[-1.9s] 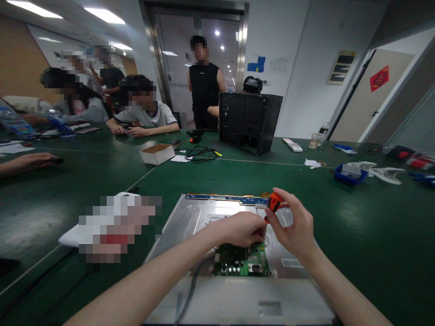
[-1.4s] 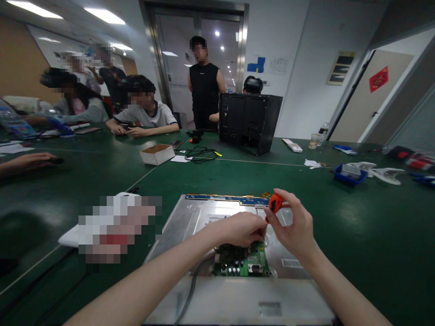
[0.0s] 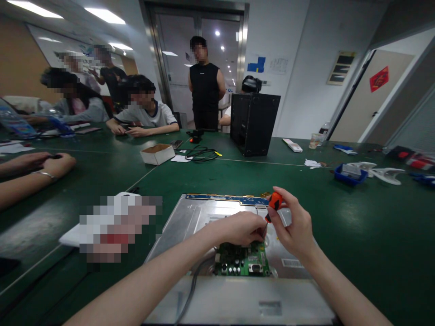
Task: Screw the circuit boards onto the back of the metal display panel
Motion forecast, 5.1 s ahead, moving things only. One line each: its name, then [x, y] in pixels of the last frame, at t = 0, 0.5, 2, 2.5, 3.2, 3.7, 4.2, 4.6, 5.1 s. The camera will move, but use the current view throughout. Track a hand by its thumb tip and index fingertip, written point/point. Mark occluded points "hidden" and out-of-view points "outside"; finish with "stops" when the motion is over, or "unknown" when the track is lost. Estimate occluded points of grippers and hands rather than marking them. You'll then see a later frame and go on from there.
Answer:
orange and black screwdriver: [273, 206] [274, 209] [273, 207] [274, 209] [273, 208] [276, 210] [281, 205] stops
left hand: [257, 241]/[260, 242] [254, 238]/[258, 242] [257, 240]/[260, 242] [258, 240]/[259, 241] [258, 240]/[260, 242] [257, 241]/[262, 241] [232, 208]/[233, 211] [222, 215]/[224, 219] [256, 250]/[261, 253]
right hand: [272, 208]/[273, 189] [268, 209]/[274, 191] [270, 208]/[273, 190] [271, 208]/[273, 193] [270, 208]/[270, 193] [275, 207]/[277, 192] [279, 202]/[282, 187] [279, 201]/[283, 186] [280, 200]/[286, 185]

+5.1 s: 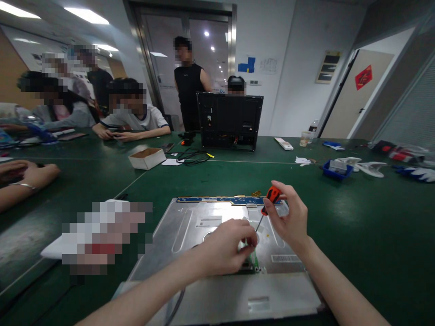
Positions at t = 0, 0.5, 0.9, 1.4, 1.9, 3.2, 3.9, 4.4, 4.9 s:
orange and black screwdriver: [268, 202] [267, 203] [276, 207] [277, 211] [284, 215] [275, 235] [270, 239] stops
left hand: [245, 249]/[250, 252] [257, 270]/[261, 272] [256, 269]/[258, 272] [257, 274]/[258, 276] [257, 271]/[257, 275] [256, 277]/[266, 268] [258, 276]/[268, 267] [257, 276]/[263, 271] [257, 277]/[267, 271]
right hand: [266, 199]/[270, 184] [265, 201]/[268, 187] [273, 204]/[278, 187] [273, 206]/[279, 190] [279, 207]/[286, 194] [270, 233]/[271, 218] [263, 236]/[262, 224] [268, 243]/[261, 225] [261, 239]/[261, 224]

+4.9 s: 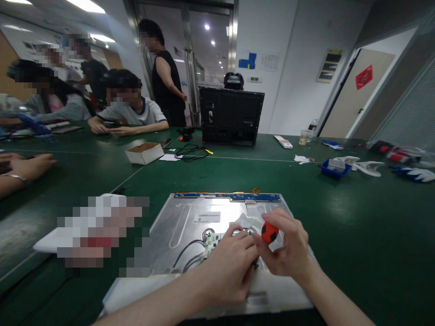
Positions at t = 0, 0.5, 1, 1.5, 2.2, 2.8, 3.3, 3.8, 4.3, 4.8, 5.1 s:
right hand: [260, 234]/[260, 220] [265, 235]/[262, 218] [265, 239]/[260, 217] [261, 236]/[260, 218] [261, 233]/[262, 219] [267, 234]/[265, 217] [268, 236]/[261, 217] [261, 230]/[259, 217] [269, 234]/[262, 215] [270, 236]/[260, 219] [272, 230]/[262, 215]

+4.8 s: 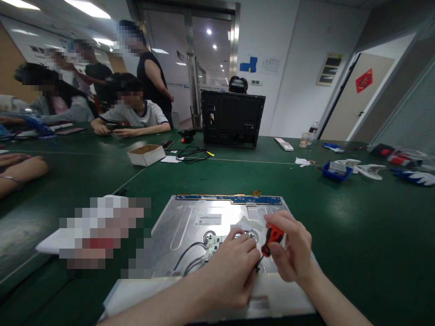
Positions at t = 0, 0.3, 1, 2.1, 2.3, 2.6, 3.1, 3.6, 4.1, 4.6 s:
right hand: [272, 239]/[262, 222] [274, 233]/[264, 217] [275, 233]/[261, 213] [266, 233]/[262, 219] [274, 237]/[262, 218] [271, 233]/[264, 216] [272, 236]/[263, 219] [264, 233]/[264, 220] [271, 235]/[263, 214] [271, 237]/[262, 217]

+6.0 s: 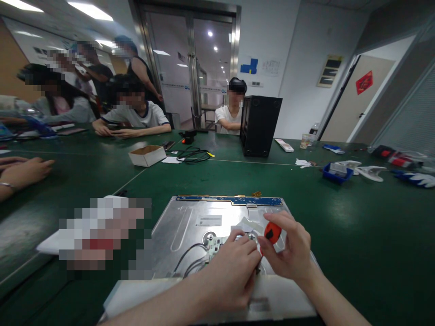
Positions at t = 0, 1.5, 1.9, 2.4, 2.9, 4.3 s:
right hand: [263, 236]/[262, 218] [271, 240]/[262, 219] [267, 235]/[263, 220] [273, 238]/[261, 217] [267, 235]/[262, 219] [263, 234]/[264, 222]

